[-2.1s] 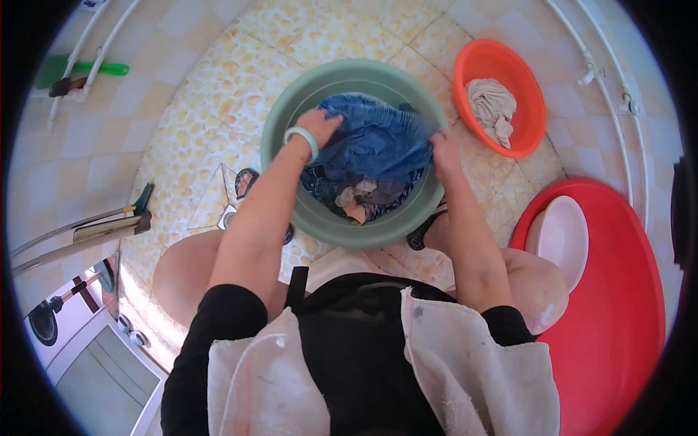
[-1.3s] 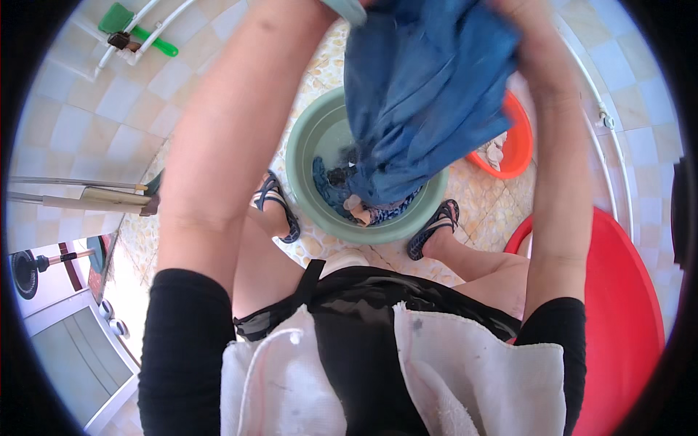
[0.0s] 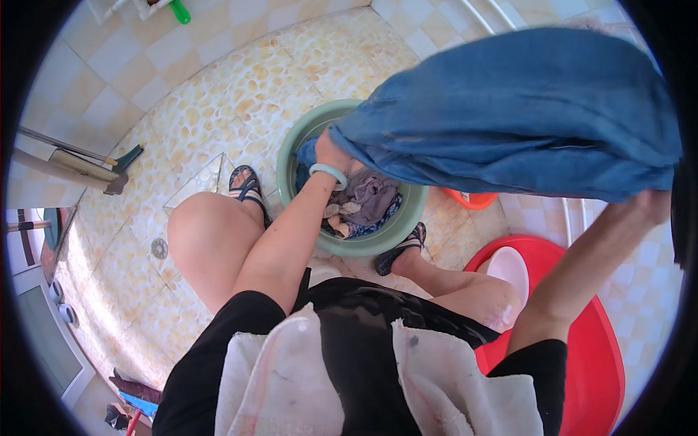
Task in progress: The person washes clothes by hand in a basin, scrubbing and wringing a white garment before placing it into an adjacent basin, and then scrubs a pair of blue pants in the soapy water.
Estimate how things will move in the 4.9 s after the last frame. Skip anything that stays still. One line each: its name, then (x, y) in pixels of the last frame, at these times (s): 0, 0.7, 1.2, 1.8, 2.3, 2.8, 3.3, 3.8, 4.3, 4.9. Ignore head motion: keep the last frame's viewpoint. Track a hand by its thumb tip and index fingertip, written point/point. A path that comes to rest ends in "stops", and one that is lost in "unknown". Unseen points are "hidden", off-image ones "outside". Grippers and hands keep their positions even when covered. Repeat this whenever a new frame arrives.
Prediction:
blue pants: (507, 118) (342, 155) (338, 164) (350, 162) (350, 175) (355, 175) (358, 167) stops
left hand: (351, 132)/(344, 121) (293, 111)/(310, 106) (288, 109)/(306, 105) (286, 120)/(302, 115) (307, 172)/(291, 158) (330, 158)/(329, 172) (330, 139)/(341, 140) (328, 144)/(340, 140) (326, 137)/(340, 133) (332, 136)/(336, 138)

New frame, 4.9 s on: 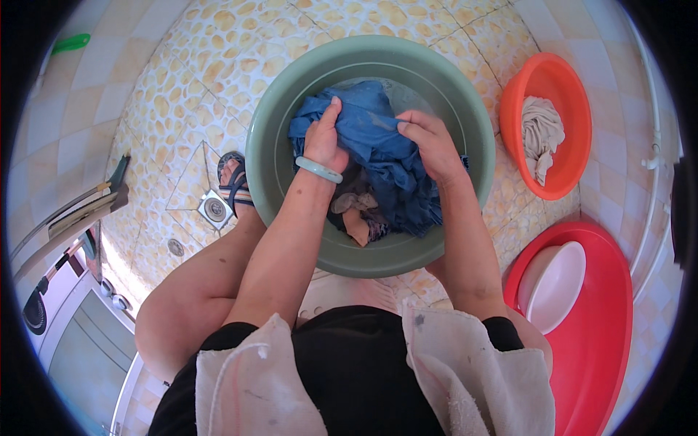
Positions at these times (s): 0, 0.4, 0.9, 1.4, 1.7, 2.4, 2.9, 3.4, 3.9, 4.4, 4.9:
blue pants: (378, 142) (390, 137) (375, 146) (403, 145) (382, 155) (381, 157) (374, 158) (392, 148) (402, 145) (375, 146) (390, 136)
left hand: (337, 95)/(347, 93) (329, 99)/(336, 121) (335, 104)/(353, 105) (344, 106)/(364, 112) (356, 106)/(372, 107) (351, 108)/(369, 109) (350, 112)/(363, 114) (343, 116)/(355, 114) (341, 114)/(356, 109) (309, 95)/(340, 90) (315, 96)/(330, 94)
right hand: (400, 122)/(393, 123) (332, 153)/(351, 162) (368, 83)/(377, 93) (350, 100)/(354, 86) (370, 87)/(378, 69) (362, 91)/(366, 77) (355, 92)/(361, 75) (324, 125)/(325, 104) (338, 110)/(336, 94) (387, 96)/(390, 80) (409, 139)/(403, 100)

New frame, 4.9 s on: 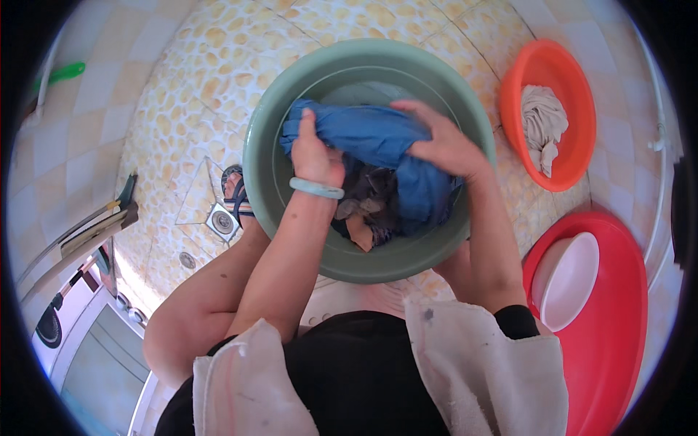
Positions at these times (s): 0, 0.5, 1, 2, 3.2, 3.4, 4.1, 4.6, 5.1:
blue pants: (384, 140) (381, 159) (366, 138) (397, 153) (396, 155) (380, 165) (380, 150) (382, 161) (387, 151)
left hand: (306, 105)/(321, 102) (345, 105)/(339, 112) (322, 92)/(338, 103) (326, 111)/(340, 110) (318, 102)/(329, 104) (328, 109)/(340, 107) (352, 93)/(350, 99) (358, 119)/(342, 122) (332, 92)/(354, 95)
right hand: (402, 141)/(395, 101) (376, 100)/(393, 100) (379, 157)/(367, 139) (336, 138)/(337, 131) (334, 123)/(348, 124) (348, 104)/(356, 108) (386, 101)/(399, 85) (377, 106)/(391, 97) (329, 179)/(326, 168)

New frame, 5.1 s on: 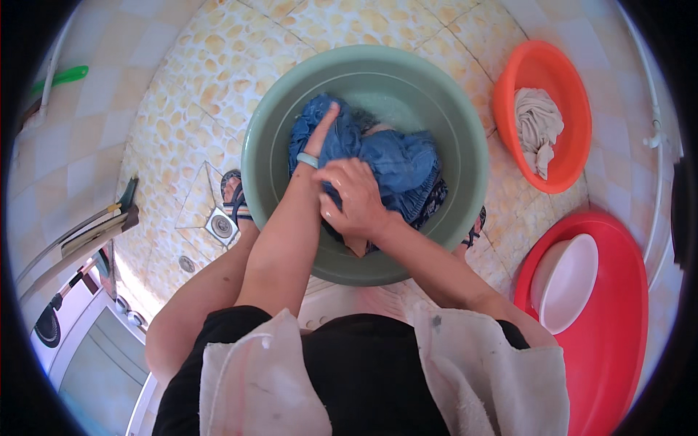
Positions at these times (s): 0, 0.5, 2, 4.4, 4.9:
left hand: (331, 97)/(353, 100) (331, 110)/(343, 117) (343, 134)/(349, 132) (347, 127)/(342, 122) (329, 101)/(348, 97)
right hand: (327, 183)/(324, 172) (333, 132)/(342, 132) (404, 127)/(412, 98) (323, 128)/(321, 112) (371, 101)/(372, 92)

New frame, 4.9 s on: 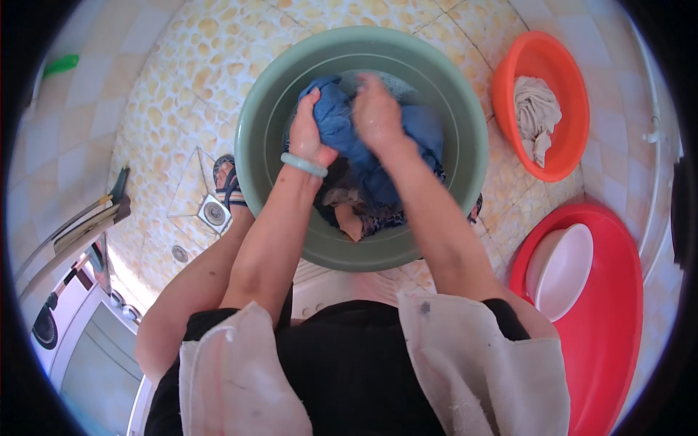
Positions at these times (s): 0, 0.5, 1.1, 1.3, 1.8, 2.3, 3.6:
blue pants: (373, 148) (360, 137) (369, 145) (376, 151) (373, 147) (371, 147) (369, 156)
left hand: (319, 86)/(339, 81) (258, 87)/(282, 70) (326, 94)/(311, 103) (337, 96)/(322, 111) (293, 100)/(319, 97) (327, 102)/(334, 86) (329, 103)/(344, 100)
right hand: (362, 86)/(362, 77) (391, 164)/(380, 138) (368, 95)/(382, 89) (379, 99)/(387, 93) (342, 198)/(327, 195) (357, 88)/(364, 85) (349, 92)/(357, 94)

